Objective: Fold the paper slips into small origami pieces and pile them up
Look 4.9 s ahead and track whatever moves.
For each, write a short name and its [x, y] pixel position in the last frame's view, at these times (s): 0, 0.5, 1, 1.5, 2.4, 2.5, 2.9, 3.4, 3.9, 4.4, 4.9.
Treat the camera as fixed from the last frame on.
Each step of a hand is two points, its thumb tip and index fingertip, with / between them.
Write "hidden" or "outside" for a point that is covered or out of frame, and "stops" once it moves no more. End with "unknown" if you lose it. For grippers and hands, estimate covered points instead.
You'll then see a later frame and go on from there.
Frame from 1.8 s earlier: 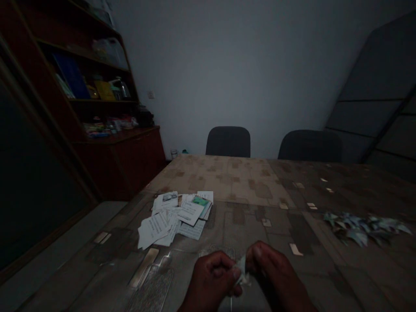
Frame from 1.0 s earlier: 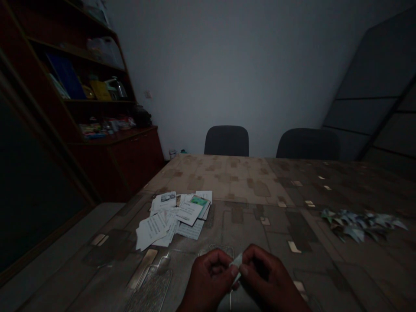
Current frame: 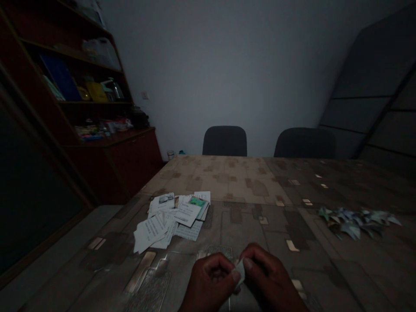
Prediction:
folded white paper slip: [239, 272] [240, 273] [233, 260] [234, 265] [237, 261] [238, 263] [236, 260] [241, 276] [238, 274] [244, 280] [242, 282]
left hand: [242, 271]/[233, 282] [245, 273]/[234, 283] [237, 259]/[229, 270] [237, 255]/[230, 275] [242, 269]/[230, 274] [240, 271]/[230, 274] [235, 264]/[230, 264] [237, 267]/[231, 273] [239, 265]/[233, 274] stops
right hand: [245, 255]/[245, 272] [242, 261]/[246, 274] [237, 264]/[243, 273] [238, 265]/[245, 278] [243, 258]/[249, 272] [245, 255]/[248, 266] [241, 266]/[248, 273] [240, 259]/[244, 268] [238, 268]/[241, 271] [240, 264]/[245, 273] [244, 271]/[243, 280]

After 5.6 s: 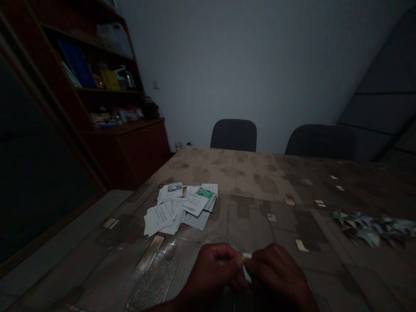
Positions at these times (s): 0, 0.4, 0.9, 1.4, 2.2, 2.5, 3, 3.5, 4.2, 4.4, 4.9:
left hand: [249, 257]/[242, 268] [247, 253]/[241, 265] [249, 258]/[242, 267] [250, 256]/[242, 262] [250, 263]/[243, 267] [249, 263]/[246, 268] [250, 263]/[244, 268] [252, 265]/[246, 270] [248, 253]/[243, 264] [251, 258]/[244, 265] [247, 258]/[243, 263]
right hand: [252, 266]/[244, 270] [252, 253]/[254, 271] [250, 262]/[256, 271] [249, 253]/[254, 270] [247, 260]/[255, 273] [245, 261]/[256, 273] [249, 265]/[255, 275] stops

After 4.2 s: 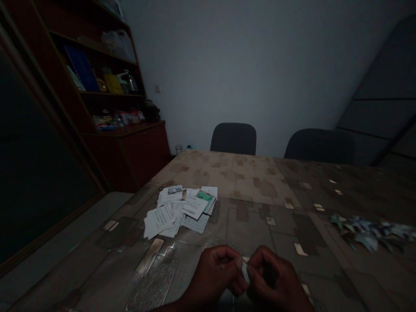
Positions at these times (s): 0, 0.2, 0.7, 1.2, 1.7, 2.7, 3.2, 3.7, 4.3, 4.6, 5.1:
folded white paper slip: [246, 272] [246, 274] [245, 272] [244, 274] [244, 271] [248, 254] [241, 255] stops
left hand: [248, 257]/[243, 268] [250, 262]/[243, 268] [246, 261]/[242, 267] [242, 265]/[236, 268] [245, 267]/[238, 268] [244, 252]/[242, 255] [244, 252]/[235, 248] [239, 248]/[234, 249] [243, 258]/[241, 247] stops
right hand: [251, 270]/[255, 278] [252, 271]/[253, 280] [251, 269]/[253, 278] [250, 271]/[253, 276] [251, 267]/[250, 272] [257, 254]/[259, 266] [250, 264]/[245, 267] [248, 269]/[243, 262] [244, 270]/[243, 259] [246, 271]/[243, 262] [249, 268]/[243, 258]

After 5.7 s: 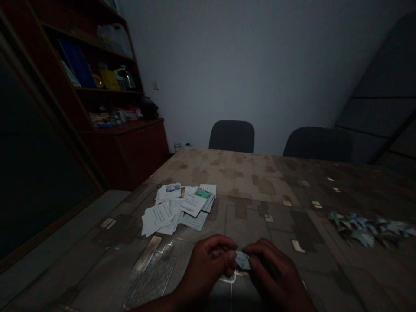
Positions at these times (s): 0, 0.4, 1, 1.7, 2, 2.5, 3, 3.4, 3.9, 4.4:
left hand: [241, 252]/[236, 249] [245, 272]/[242, 257] [240, 270]/[239, 256] [238, 266]/[245, 255] [244, 261]/[239, 264] [243, 266]/[238, 275] [238, 251]/[235, 261] [235, 261]/[240, 258] [238, 268]/[240, 259] [241, 262]/[235, 261]
right hand: [250, 257]/[242, 259] [251, 248]/[247, 245] [247, 255]/[245, 248] [246, 260]/[245, 246] [251, 254]/[250, 245] [248, 259]/[246, 239] [247, 254]/[245, 239] [249, 257]/[249, 258] [250, 255]/[250, 257] [249, 258]/[239, 259]

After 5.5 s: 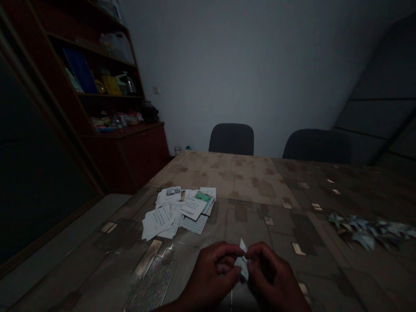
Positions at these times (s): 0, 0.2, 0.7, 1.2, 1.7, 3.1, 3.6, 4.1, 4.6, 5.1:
left hand: [240, 272]/[245, 257] [242, 269]/[244, 257] [247, 269]/[244, 254] [247, 271]/[243, 254] [246, 272]/[244, 253] [237, 261]/[241, 255] [239, 260]/[241, 263] [242, 257]/[244, 260] [244, 264]/[246, 259] [238, 270]/[245, 256]
right hand: [247, 264]/[248, 263] [245, 265]/[249, 266] [248, 257]/[246, 258] [250, 255]/[246, 257] [250, 260]/[246, 258] [245, 272]/[242, 255] [248, 269]/[243, 259] [251, 264]/[247, 262] [251, 266]/[246, 266] [251, 269]/[244, 263]

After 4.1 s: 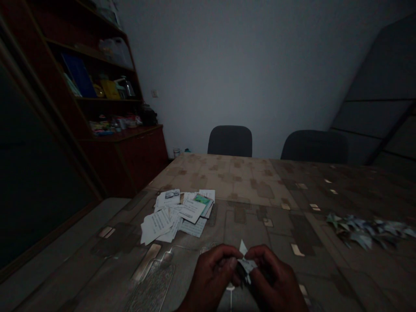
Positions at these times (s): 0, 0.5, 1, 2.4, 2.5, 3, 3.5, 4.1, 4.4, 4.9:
folded white paper slip: [246, 263] [245, 264] [242, 266] [240, 271] [240, 271] [241, 273] [243, 271] [241, 275] stops
left hand: [241, 259]/[243, 263] [243, 266]/[245, 262] [237, 273]/[244, 259] [236, 273]/[243, 264] [235, 274]/[241, 265] [240, 276]/[249, 260] [242, 283]/[244, 258] [241, 260]/[241, 252] [238, 252]/[240, 249] [239, 256]/[243, 255]
right hand: [250, 267]/[246, 265] [250, 268]/[246, 268] [251, 271]/[243, 266] [250, 281]/[246, 291] [250, 282]/[246, 289] [252, 282]/[247, 291] [254, 279]/[245, 276] [252, 276]/[244, 278] [249, 278]/[240, 272] [247, 278]/[244, 279]

